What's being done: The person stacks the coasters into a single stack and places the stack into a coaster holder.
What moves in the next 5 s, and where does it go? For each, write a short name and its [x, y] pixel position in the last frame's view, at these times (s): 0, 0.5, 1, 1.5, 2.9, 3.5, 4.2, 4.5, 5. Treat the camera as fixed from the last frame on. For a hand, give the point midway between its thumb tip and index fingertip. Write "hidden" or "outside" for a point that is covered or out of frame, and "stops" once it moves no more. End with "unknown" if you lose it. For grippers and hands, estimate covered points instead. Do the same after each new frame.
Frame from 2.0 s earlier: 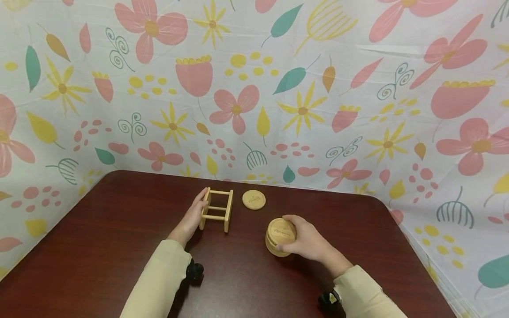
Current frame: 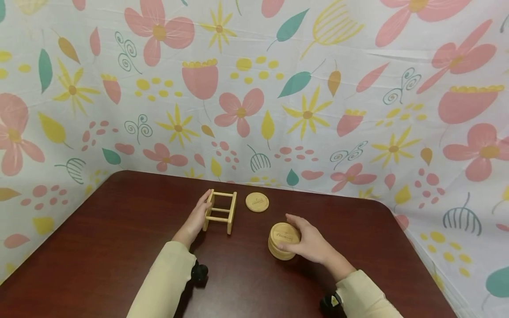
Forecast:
right hand: [290, 228] [291, 224] [289, 219] [286, 216] [272, 205] [266, 200] [264, 192] [265, 189] [268, 188]

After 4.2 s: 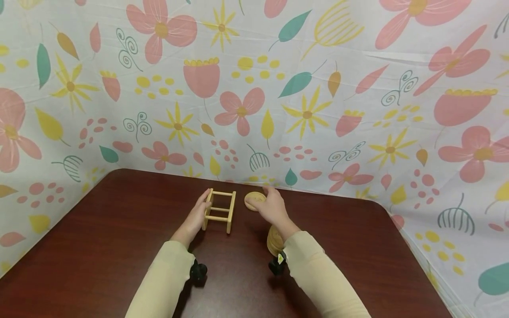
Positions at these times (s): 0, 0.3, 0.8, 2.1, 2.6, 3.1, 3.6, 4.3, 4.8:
right hand: [263, 191] [264, 189] [268, 188] [263, 196] [260, 202] [260, 205] [262, 204] [264, 201] [263, 199]

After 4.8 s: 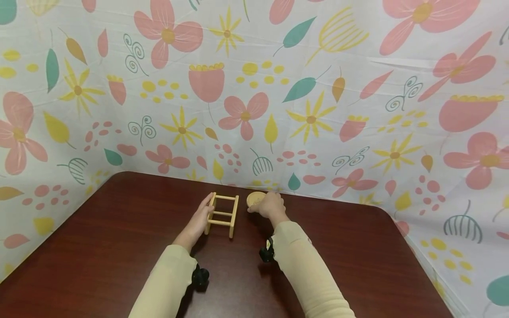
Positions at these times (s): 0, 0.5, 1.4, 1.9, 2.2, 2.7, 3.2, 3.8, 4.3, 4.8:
round wooden coaster: [257, 200] [256, 199] [258, 200] [259, 201] [260, 202] [264, 204] [266, 206] [270, 211] [275, 214] [278, 219]
right hand: [266, 203] [266, 202] [268, 202] [269, 202] [269, 203] [273, 205] [275, 207] [279, 212] [283, 216] [288, 220]

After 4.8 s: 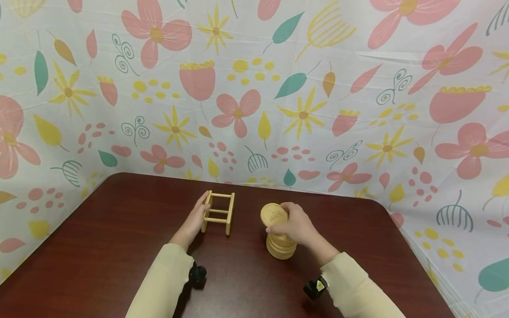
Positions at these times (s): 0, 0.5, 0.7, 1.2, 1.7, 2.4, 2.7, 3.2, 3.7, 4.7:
round wooden coaster: [274, 216] [278, 220] [280, 222] [282, 227] [284, 231] stops
right hand: [283, 216] [287, 221] [288, 222] [290, 226] [292, 231] [292, 234] [292, 234] [293, 230] [294, 229] [297, 229]

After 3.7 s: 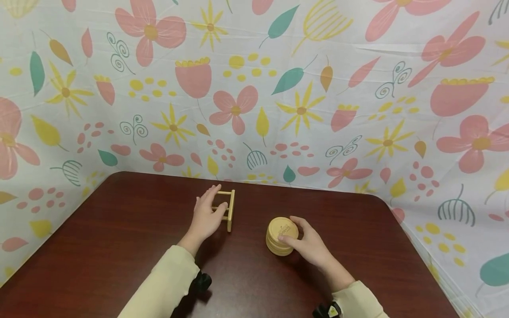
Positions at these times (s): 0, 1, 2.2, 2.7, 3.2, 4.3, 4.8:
stack of wooden coasters: [282, 237] [282, 237] [282, 236] [281, 236] [279, 235] [270, 234] [269, 233]
left hand: [232, 193] [264, 207] [280, 231] [278, 230] [274, 229] stops

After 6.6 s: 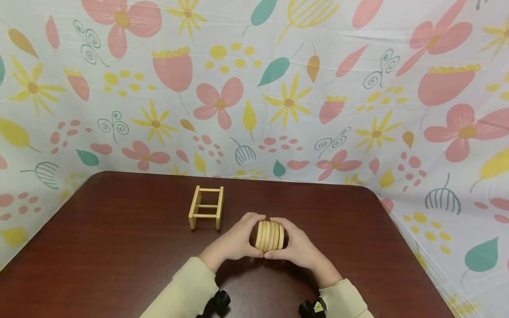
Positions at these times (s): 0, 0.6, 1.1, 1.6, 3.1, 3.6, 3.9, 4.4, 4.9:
stack of wooden coasters: [270, 236] [266, 237] [265, 235] [258, 227] [219, 197] [210, 196] [206, 196] [205, 197] [205, 201]
left hand: [273, 234] [274, 239] [274, 236] [267, 228] [229, 200] [221, 197] [217, 198] [215, 199] [216, 202]
right hand: [275, 236] [270, 237] [269, 235] [263, 227] [226, 197] [217, 194] [214, 195] [212, 195] [212, 201]

